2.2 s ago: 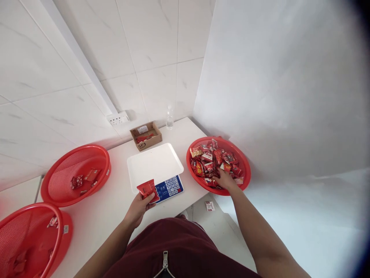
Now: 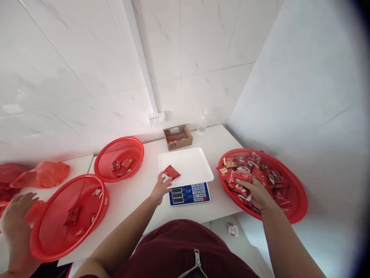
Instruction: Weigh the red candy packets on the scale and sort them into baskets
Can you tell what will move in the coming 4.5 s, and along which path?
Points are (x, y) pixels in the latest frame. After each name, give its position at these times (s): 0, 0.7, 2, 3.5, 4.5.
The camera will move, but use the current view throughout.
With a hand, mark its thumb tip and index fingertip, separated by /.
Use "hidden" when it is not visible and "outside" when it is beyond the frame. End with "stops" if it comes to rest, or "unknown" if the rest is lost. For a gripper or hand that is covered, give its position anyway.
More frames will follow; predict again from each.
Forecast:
long red candy packet: (240, 178) (192, 168) (179, 162) stops
red candy packet with white ends: hidden (196, 176) (190, 167) stops
dark red and white candy packet: hidden hidden hidden (192, 194) (182, 170)
left hand: (172, 174)/(163, 170) (167, 193)/(165, 189) (171, 190)/(170, 189) (187, 189)/(188, 186) (161, 193)/(160, 191)
right hand: (233, 179)/(233, 171) (190, 168)/(191, 163) (253, 196)/(255, 192) (192, 183)/(190, 183) (181, 180)/(178, 173)

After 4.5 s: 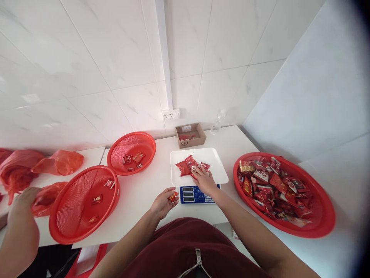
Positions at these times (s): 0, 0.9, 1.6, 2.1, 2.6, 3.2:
tiny orange-red candy: (173, 196) (178, 208) (170, 215) (175, 211) (186, 208) (203, 213)
left hand: (175, 191)/(174, 189) (179, 206)/(179, 197) (171, 207)/(174, 208) (127, 189)/(125, 179) (123, 199)/(118, 188) (121, 205)/(114, 196)
right hand: (195, 179)/(190, 172) (194, 202)/(192, 198) (170, 209)/(172, 212) (175, 203)/(177, 205) (185, 199)/(186, 202) (201, 203)/(202, 205)

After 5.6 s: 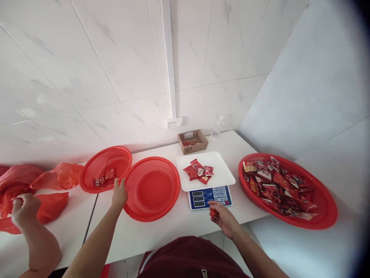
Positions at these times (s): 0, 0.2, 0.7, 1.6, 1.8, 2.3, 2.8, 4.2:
long red candy packet: (196, 164) (196, 164) (196, 164) (196, 164) (196, 164) (195, 164) (204, 163) (143, 187)
red candy packet with white ends: (209, 171) (209, 171) (210, 167) (151, 170) stops
small red and gold candy packet: (205, 179) (205, 179) (205, 179) (208, 178) (211, 176) (153, 189) (153, 189) hidden
tiny orange-red candy: (213, 214) hidden hidden hidden hidden hidden hidden (169, 203)
left hand: (124, 189)/(124, 179) (135, 201)/(136, 190) (169, 214)/(169, 206) (167, 216)/(171, 203) (167, 216)/(172, 203) (168, 217)/(172, 204) (168, 216)/(172, 204) (164, 198)/(164, 203)
right hand: (209, 205)/(209, 203) (209, 185)/(207, 182) (213, 169)/(212, 169) (209, 179)/(212, 174) (211, 178)/(212, 177) (195, 165)/(196, 161) (205, 166)/(203, 168) (162, 194)/(160, 188)

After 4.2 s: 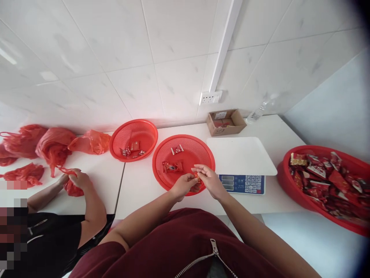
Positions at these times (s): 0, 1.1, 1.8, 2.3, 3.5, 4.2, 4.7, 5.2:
tiny orange-red candy: (198, 181) (231, 145) stops
flat red packet with white lettering: hidden hidden hidden outside (238, 151) stops
red packet with a round picture: hidden hidden hidden hidden (235, 172) (249, 160) stops
small dark red picture packet: hidden hidden hidden hidden hidden (235, 182) (230, 155) (229, 153)
red and tan candy packet: hidden hidden hidden hidden hidden (232, 173) (249, 160) (237, 158)
left hand: (201, 177)/(198, 181) (210, 175)/(209, 167) (238, 182)/(238, 175) (230, 181)/(231, 175) (259, 174)/(248, 177) (249, 170)/(234, 163) (248, 161)/(225, 151) (245, 172)/(226, 163)
right hand: (197, 172)/(194, 166) (334, 188)/(331, 185) (323, 198)/(322, 190) (368, 194)/outside (248, 169)/(239, 168) (244, 176)/(235, 170) (259, 163)/(257, 159) (261, 159)/(257, 153)

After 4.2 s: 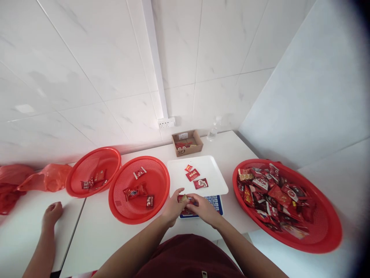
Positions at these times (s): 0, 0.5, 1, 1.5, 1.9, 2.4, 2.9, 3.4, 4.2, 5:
small dark red picture packet: (187, 209) (184, 180) (183, 177) (183, 177) (183, 177) (183, 177) (183, 177) (183, 177) (185, 180) (186, 181)
red and tan candy packet: (184, 199) (201, 182) (191, 181) (191, 181) (191, 181) (191, 181) (191, 181) (191, 181) (191, 186) (191, 188)
red and white candy packet: hidden hidden hidden hidden (284, 205) (278, 196) (210, 176) (199, 171) (201, 168) (200, 173)
left hand: (191, 197)/(185, 189) (190, 188)/(179, 176) (186, 201)/(179, 189) (188, 207)/(182, 198) (190, 206)/(185, 200) (190, 210)/(187, 205) (185, 212)/(184, 208) (183, 214)/(181, 209) (177, 213)/(176, 207) (158, 213)/(160, 204)
right hand: (187, 204)/(184, 197) (205, 186)/(206, 181) (207, 182)/(207, 175) (265, 204)/(269, 200) (285, 199)/(280, 200) (274, 196)/(276, 198) (218, 177)/(216, 175) (202, 184)/(196, 178) (185, 176)/(185, 169) (237, 201)/(244, 194)

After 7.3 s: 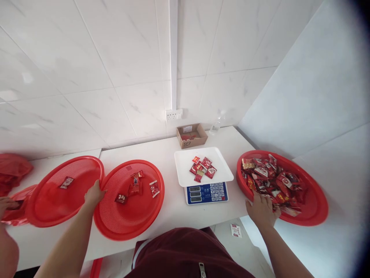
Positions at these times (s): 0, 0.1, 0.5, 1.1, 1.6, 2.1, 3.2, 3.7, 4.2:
red plastic mesh basket: (129, 199) (125, 207) (90, 240) (80, 230) stops
red plastic mesh basket: (65, 191) (66, 187) (91, 170) (113, 162) (131, 160) (147, 169) stops
red and tan candy packet: (199, 176) (199, 176) (199, 176) (199, 176) (199, 176) (199, 176) (189, 168) (170, 174) (152, 181)
left hand: (106, 188)/(98, 181) (102, 190)/(96, 181) (85, 201)/(96, 188) (121, 178)/(123, 173) (144, 179)/(142, 178) (164, 184)/(164, 179) (190, 170)/(192, 167) (156, 176)/(152, 168) (171, 191)/(168, 182)
right hand: (251, 198)/(254, 192) (250, 198)/(254, 192) (251, 198)/(253, 193) (250, 198)/(252, 192) (250, 199)/(253, 192) (251, 199)/(254, 191) (251, 199)/(254, 192) (218, 178)/(221, 169) (209, 165)/(206, 162)

